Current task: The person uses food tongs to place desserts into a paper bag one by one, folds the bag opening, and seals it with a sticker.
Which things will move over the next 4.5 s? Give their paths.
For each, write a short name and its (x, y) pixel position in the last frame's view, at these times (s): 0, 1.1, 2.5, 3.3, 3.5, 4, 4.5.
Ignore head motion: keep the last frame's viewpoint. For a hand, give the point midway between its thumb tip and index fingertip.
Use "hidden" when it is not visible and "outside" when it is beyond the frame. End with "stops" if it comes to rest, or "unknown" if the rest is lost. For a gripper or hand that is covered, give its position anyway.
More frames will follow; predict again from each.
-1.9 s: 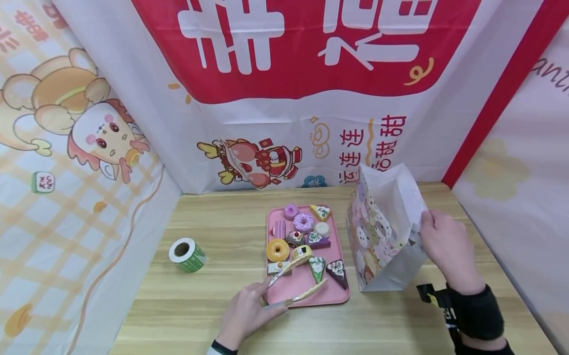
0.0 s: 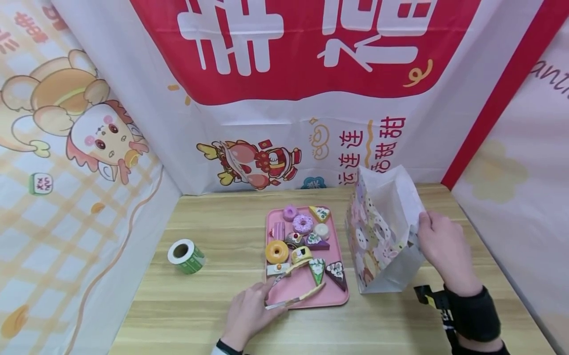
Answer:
metal tongs with cream tips: (293, 294) (289, 287) (308, 249) (354, 221) (358, 222) (358, 223) (352, 235)
green triangular cake slice: (317, 269) (315, 258) (333, 207) (389, 181) (390, 182) (385, 215) hidden
left hand: (278, 292) (273, 291) (291, 256) (336, 225) (340, 225) (341, 227) (333, 236)

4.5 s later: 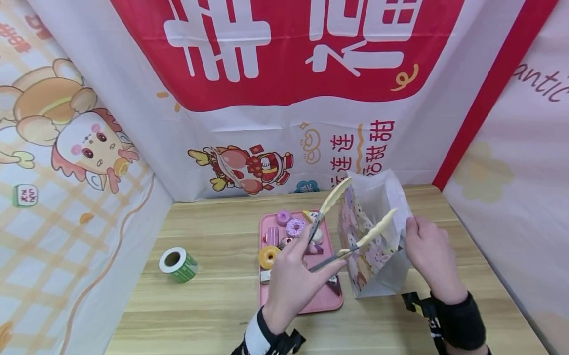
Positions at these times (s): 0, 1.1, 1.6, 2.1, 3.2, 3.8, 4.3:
metal tongs with cream tips: (343, 240) (294, 287) (296, 288) (297, 292) (297, 300) (297, 300) (304, 301)
left hand: (324, 240) (282, 288) (284, 291) (285, 296) (284, 300) (285, 302) (290, 304)

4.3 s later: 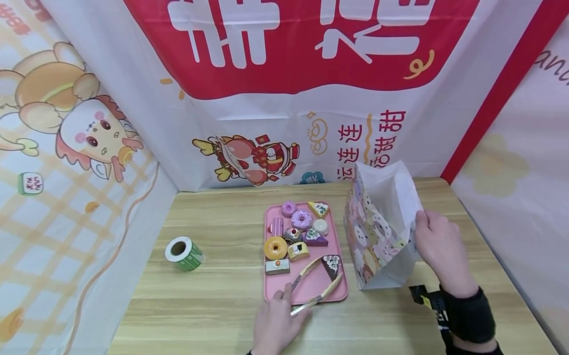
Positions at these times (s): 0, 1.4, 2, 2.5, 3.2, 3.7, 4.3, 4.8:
metal tongs with cream tips: (309, 293) (303, 284) (298, 272) (321, 247) (355, 224) stops
brown triangular cake slice: (332, 264) (325, 247) (319, 231) (345, 204) (388, 179) (394, 182) (394, 183) hidden
left hand: (295, 296) (290, 288) (286, 276) (304, 255) (336, 231) (342, 230) stops

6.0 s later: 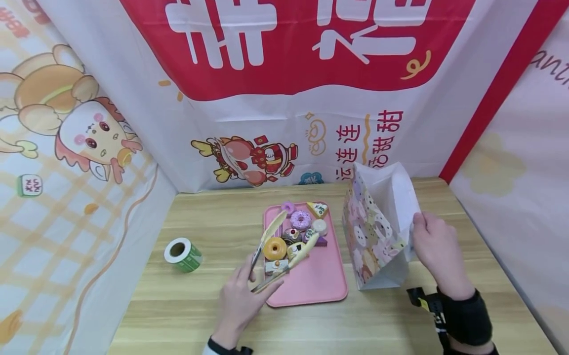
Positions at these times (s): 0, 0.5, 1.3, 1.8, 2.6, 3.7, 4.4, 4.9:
metal tongs with cream tips: (276, 258) (251, 285) (248, 293) (249, 301) (255, 290) (256, 289) (256, 286) (257, 285)
left hand: (266, 268) (238, 290) (235, 298) (235, 312) (242, 298) (243, 299) (246, 296) (248, 293)

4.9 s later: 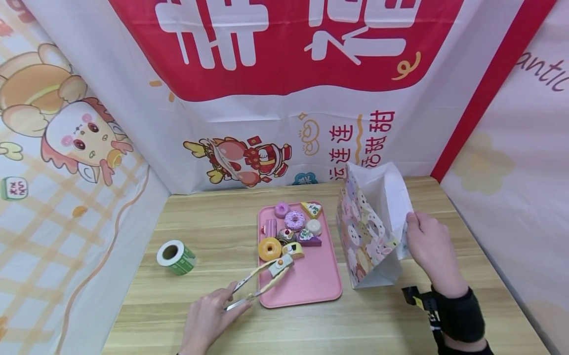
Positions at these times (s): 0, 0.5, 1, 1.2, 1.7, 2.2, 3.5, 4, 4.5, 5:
metal tongs with cream tips: (252, 286) (255, 283) (256, 281) (258, 280) (262, 277) (270, 270) (316, 226) (342, 209) (342, 212) (290, 240)
rectangular cake with orange topping: (281, 265) (285, 260) (289, 257) (291, 255) (297, 251) (304, 243) (352, 196) (379, 183) hidden hidden
left hand: (242, 294) (245, 291) (247, 288) (249, 287) (253, 283) (259, 276) (296, 234) (327, 219) (328, 218) (277, 247)

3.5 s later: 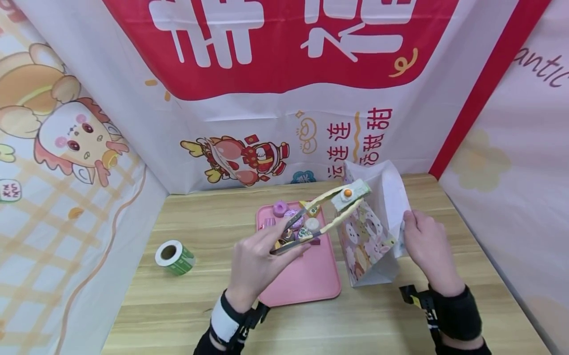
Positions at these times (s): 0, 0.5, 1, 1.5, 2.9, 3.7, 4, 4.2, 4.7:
metal tongs with cream tips: (314, 226) (340, 208) (340, 211) (288, 239) (263, 273) (271, 272) (273, 272) stops
rectangular cake with orange topping: (350, 194) (377, 181) hidden hidden hidden hidden hidden hidden hidden
left hand: (294, 233) (325, 218) (326, 217) (275, 247) (248, 278) (256, 278) (260, 278) (261, 277) (263, 274)

